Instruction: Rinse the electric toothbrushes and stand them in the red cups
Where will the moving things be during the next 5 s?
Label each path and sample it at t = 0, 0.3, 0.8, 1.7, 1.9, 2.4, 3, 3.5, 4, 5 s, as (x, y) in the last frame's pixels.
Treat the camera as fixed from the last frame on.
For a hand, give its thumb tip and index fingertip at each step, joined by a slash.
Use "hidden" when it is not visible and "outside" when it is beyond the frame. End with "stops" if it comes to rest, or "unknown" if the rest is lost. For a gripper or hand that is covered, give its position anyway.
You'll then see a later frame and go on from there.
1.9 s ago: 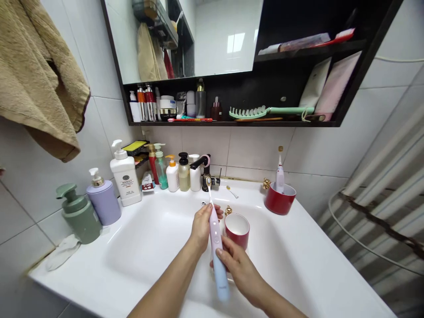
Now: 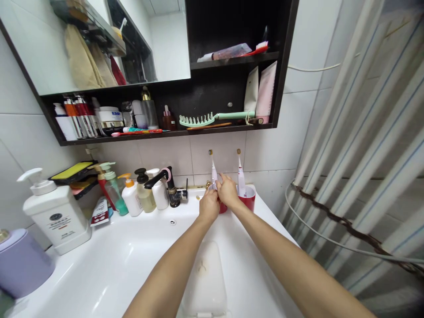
Hello Kitty electric toothbrush: (241, 180) (241, 180) (241, 180) (241, 180) (241, 180) (244, 222) (168, 252) (189, 313) outside (197, 316)
red cup with gold ornament: (246, 199) (246, 199) (246, 199) (246, 199) (241, 203) (233, 248) (202, 265) (199, 261) stops
white brush head with yellow bristles: (238, 156) (238, 156) (238, 156) (238, 156) (238, 156) (249, 177) (159, 181) (203, 213) (222, 215) (233, 202)
left hand: (219, 198)/(222, 197) (219, 200)/(221, 198) (212, 198)/(211, 186) (196, 194)/(213, 226) (200, 215)/(211, 243) (218, 230)/(216, 221) (168, 226)/(169, 219) (205, 276)/(203, 259) (204, 269)/(216, 287) (198, 259)/(207, 280)
right hand: (217, 180)/(218, 175) (213, 173)/(214, 171) (222, 173)/(223, 166) unknown

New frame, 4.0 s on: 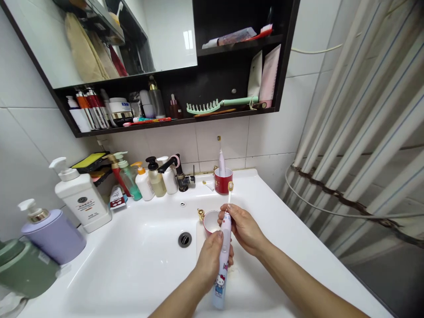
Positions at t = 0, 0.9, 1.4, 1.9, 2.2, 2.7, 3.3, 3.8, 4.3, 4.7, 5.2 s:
Hello Kitty electric toothbrush: (223, 261) (213, 261) (196, 235) (192, 236) (211, 261) (226, 262) (228, 263) (227, 263) (221, 264) stops
white brush head with yellow bristles: (230, 193) (237, 182) (215, 182) (200, 183) (239, 187) (242, 198) (240, 199) (235, 200) (233, 196) (228, 194) (230, 193)
left hand: (220, 229)/(230, 243) (214, 223)/(222, 239) (199, 213)/(210, 227) (197, 212)/(209, 225) (218, 230)/(228, 246) (227, 237)/(232, 252) (228, 237)/(233, 254) (225, 236)/(233, 252) (223, 233)/(231, 245) (218, 227)/(231, 242) (220, 228)/(235, 245)
right hand: (228, 204)/(223, 209) (230, 193)/(227, 196) unknown

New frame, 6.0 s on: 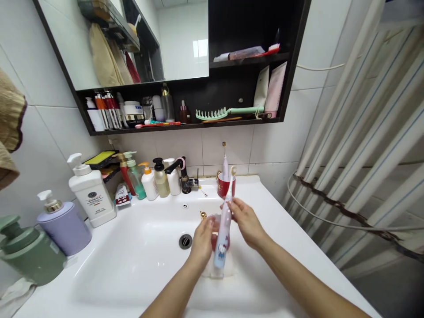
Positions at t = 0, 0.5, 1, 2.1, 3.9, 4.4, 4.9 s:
pink and blue electric toothbrush: (225, 168) (225, 168) (225, 168) (227, 198) hidden hidden (234, 253)
Hello Kitty electric toothbrush: (223, 237) (219, 212) (255, 182) (251, 168) stops
red cup with gold ornament: (225, 185) (225, 185) (225, 185) (229, 218) hidden hidden (217, 226)
red cup with gold ornament: (216, 231) (221, 235) (255, 204) (251, 187) stops
white brush head with yellow bristles: (232, 179) (217, 180) (257, 151) (252, 147) stops
white brush head with yellow bristles: (224, 148) (224, 148) (224, 148) (228, 168) hidden hidden hidden
left hand: (212, 221)/(217, 222) (220, 240)/(223, 238) (254, 204)/(257, 205) (228, 222)/(230, 222) unknown
right hand: (229, 199)/(223, 199) (217, 199)/(214, 197) (257, 170)/(250, 169) (225, 195)/(225, 192) unknown

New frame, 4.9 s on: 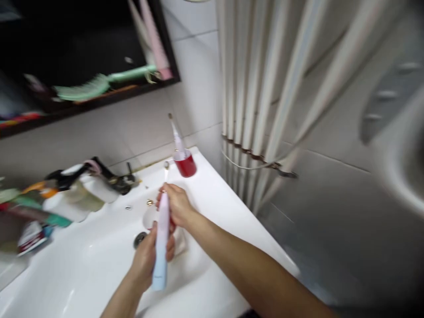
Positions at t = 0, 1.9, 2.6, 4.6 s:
pink and blue electric toothbrush: (162, 240) (116, 240) (145, 249) (119, 237)
white brush head with yellow bristles: hidden hidden (146, 179) (76, 191)
left hand: (156, 222)/(168, 232) (110, 218)/(133, 223) (140, 228)/(164, 237) (92, 223)/(108, 211)

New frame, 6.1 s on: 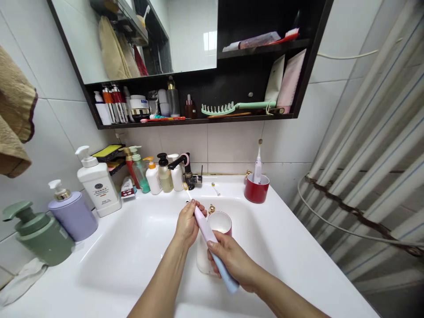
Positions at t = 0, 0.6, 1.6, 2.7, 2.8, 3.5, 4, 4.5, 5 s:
pink and blue electric toothbrush: (213, 247) (215, 239) (213, 234) (216, 245) (215, 242) (216, 244) (218, 251) (217, 246) (216, 247)
white brush head with yellow bristles: (187, 192) (188, 192) (186, 193) (189, 193) (188, 193) (191, 193) (194, 193) (192, 192) (201, 187)
left hand: (197, 200)/(198, 204) (198, 201)/(200, 206) (197, 202)/(200, 207) (198, 202)/(202, 207) (198, 202)/(201, 205) (201, 204)/(203, 206) (202, 205)/(204, 208) (201, 203)/(204, 206) (202, 203)/(208, 205)
right hand: (209, 241)/(205, 245) (212, 242)/(206, 237) (212, 240)/(207, 237) (212, 237)/(207, 242) (211, 238)/(208, 240) (213, 239)/(209, 240) (211, 240)/(207, 241) (210, 240)/(209, 241) (213, 230)/(209, 236)

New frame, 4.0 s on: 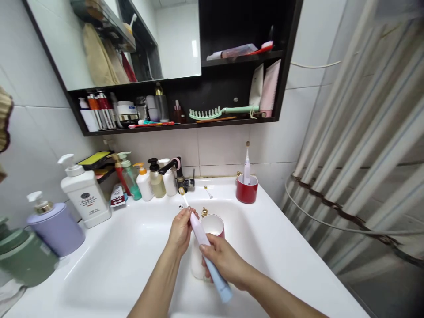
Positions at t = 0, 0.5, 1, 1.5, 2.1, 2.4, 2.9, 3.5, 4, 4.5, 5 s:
pink and blue electric toothbrush: (209, 254) (208, 249) (207, 250) (213, 210) (211, 172) (219, 168) stops
Hello Kitty electric toothbrush: (247, 170) (247, 170) (247, 170) (247, 170) (247, 170) (247, 170) (247, 170) (247, 170) (247, 170) (247, 201) (198, 211)
red cup with gold ornament: (214, 229) (214, 229) (214, 229) (215, 242) (223, 191) (225, 186) stops
red cup with gold ornament: (246, 189) (246, 189) (246, 189) (246, 189) (246, 189) (246, 189) (246, 189) (246, 189) (246, 189) (247, 225) (213, 236)
white brush head with yellow bristles: (248, 148) (248, 148) (248, 148) (248, 148) (248, 148) (248, 148) (248, 148) (248, 148) (248, 148) (244, 166) (180, 175)
white brush head with yellow bristles: (184, 197) (182, 196) (191, 191) (214, 173) (204, 152) (216, 149) stops
left hand: (192, 208)/(195, 212) (191, 207)/(195, 210) (192, 207)/(198, 208) (209, 234)/(211, 227) (220, 194)/(222, 192) (222, 186)/(225, 184) (222, 178)/(210, 159) (197, 166)/(217, 191) (209, 199)/(220, 223) (232, 211)/(229, 208) (193, 198)/(192, 191)
right hand: (202, 243)/(198, 245) (201, 243)/(199, 244) (203, 233)/(199, 239) (209, 206)/(207, 205) (227, 190)/(228, 182) (228, 186)/(231, 177) (230, 184)/(236, 168) (245, 165)/(233, 189) (252, 178)/(255, 178) (258, 212)/(253, 213) (223, 228)/(219, 214)

